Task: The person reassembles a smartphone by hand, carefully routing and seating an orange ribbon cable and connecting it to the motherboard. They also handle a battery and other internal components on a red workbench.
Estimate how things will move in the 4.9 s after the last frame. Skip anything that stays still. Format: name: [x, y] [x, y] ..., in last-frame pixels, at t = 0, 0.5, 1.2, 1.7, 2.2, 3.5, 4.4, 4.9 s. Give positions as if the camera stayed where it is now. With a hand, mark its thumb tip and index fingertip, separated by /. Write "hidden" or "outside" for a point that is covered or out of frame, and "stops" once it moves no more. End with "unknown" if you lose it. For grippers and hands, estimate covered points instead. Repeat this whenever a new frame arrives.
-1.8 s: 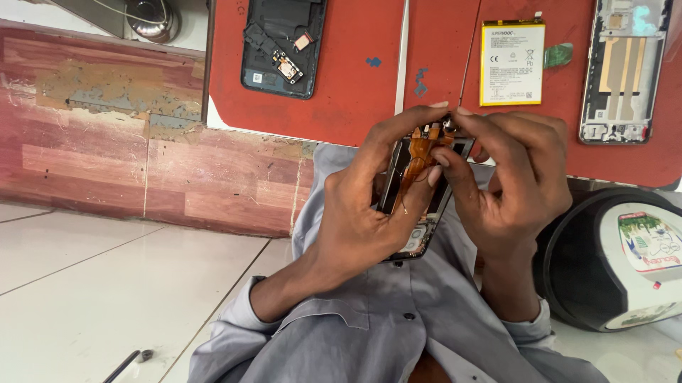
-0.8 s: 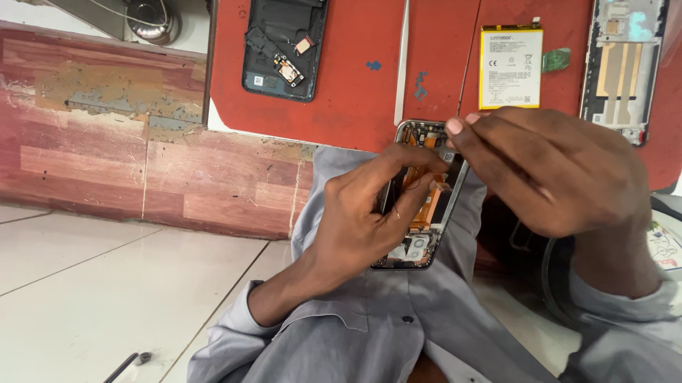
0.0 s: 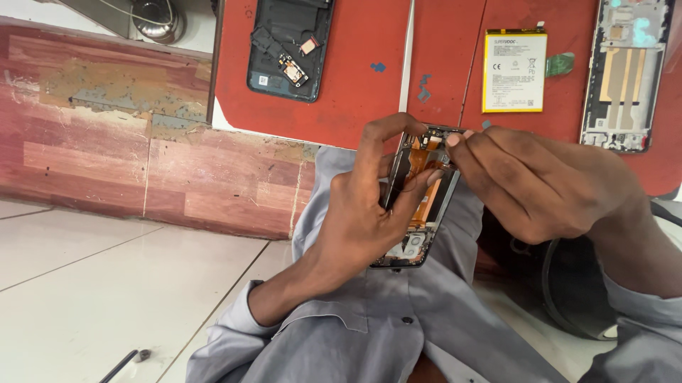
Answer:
open smartphone with orange ribbon cable: [422, 195] [420, 194] [426, 207] [423, 212] [425, 210] [423, 212] [424, 207] [424, 203]
left hand: [431, 172]/[406, 124] [433, 171]/[412, 121] [442, 184]/[426, 129] [445, 188]/[425, 132] [431, 178]/[425, 135] [430, 178]/[420, 136] [424, 173]/[426, 134] [425, 172]/[430, 142]
right hand: [471, 148]/[465, 133] [469, 147]/[459, 132] [460, 184]/[465, 148] [460, 180]/[465, 155] [454, 176]/[465, 157] [447, 182]/[452, 155] [454, 169]/[463, 153] [460, 172]/[475, 159]

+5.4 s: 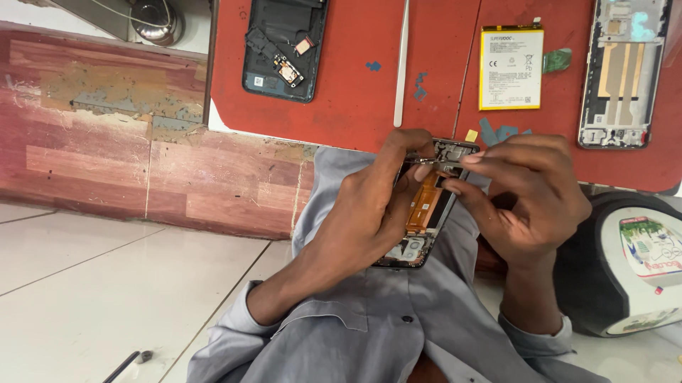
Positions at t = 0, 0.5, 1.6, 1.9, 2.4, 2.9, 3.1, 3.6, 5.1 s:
open smartphone with orange ribbon cable: [422, 202] [422, 199] [423, 200] [422, 202] [420, 201] [416, 186] [417, 185] stops
left hand: [417, 174]/[423, 144] [413, 168]/[424, 143] [418, 173]/[419, 143] [419, 173]/[419, 140] [423, 162]/[409, 122] [412, 144]/[415, 123] [412, 145]/[415, 125] [416, 141]/[411, 120] [410, 148]/[419, 124]
right hand: [441, 184]/[470, 165] [453, 161]/[468, 146] [449, 162]/[460, 148] [442, 164]/[455, 151] [452, 155]/[476, 117] [441, 122]/[434, 98] [440, 114]/[433, 98] [436, 123]/[426, 96] [444, 127]/[436, 96]

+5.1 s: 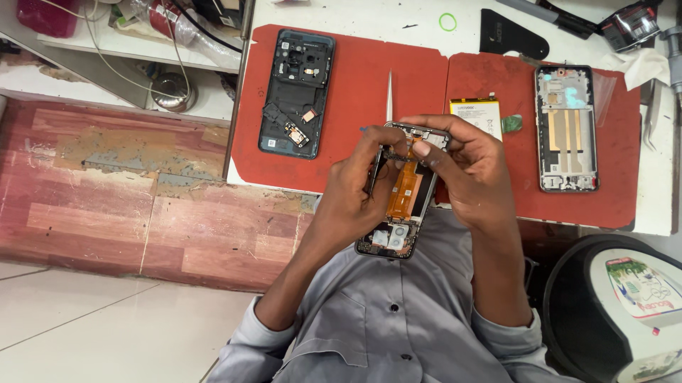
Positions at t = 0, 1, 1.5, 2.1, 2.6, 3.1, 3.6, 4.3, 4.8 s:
open smartphone with orange ribbon cable: [402, 190] [400, 191] [400, 194] [398, 196] [392, 195] [391, 189] [391, 188] stops
left hand: [392, 163]/[398, 141] [391, 165]/[399, 142] [398, 159]/[391, 139] [396, 155]/[389, 127] [391, 152]/[384, 122] [378, 140]/[373, 119] [380, 141]/[369, 124] [381, 144]/[370, 124] [388, 139]/[380, 132]
right hand: [418, 146]/[410, 123] [429, 139]/[407, 124] [409, 154]/[412, 117] [418, 153]/[411, 132] [413, 151]/[415, 136] [410, 152]/[407, 131] [399, 146]/[401, 125] [408, 140]/[404, 126] [413, 135]/[409, 122]

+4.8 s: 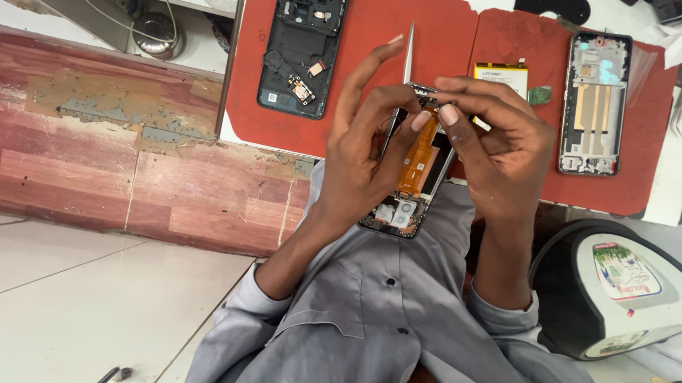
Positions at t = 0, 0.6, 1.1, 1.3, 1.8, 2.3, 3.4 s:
left hand: [419, 112]/[411, 103] [411, 108]/[419, 100] [405, 113]/[419, 101] [408, 114]/[412, 104] [404, 118]/[411, 106] [405, 117]/[410, 105] [398, 117]/[404, 106]

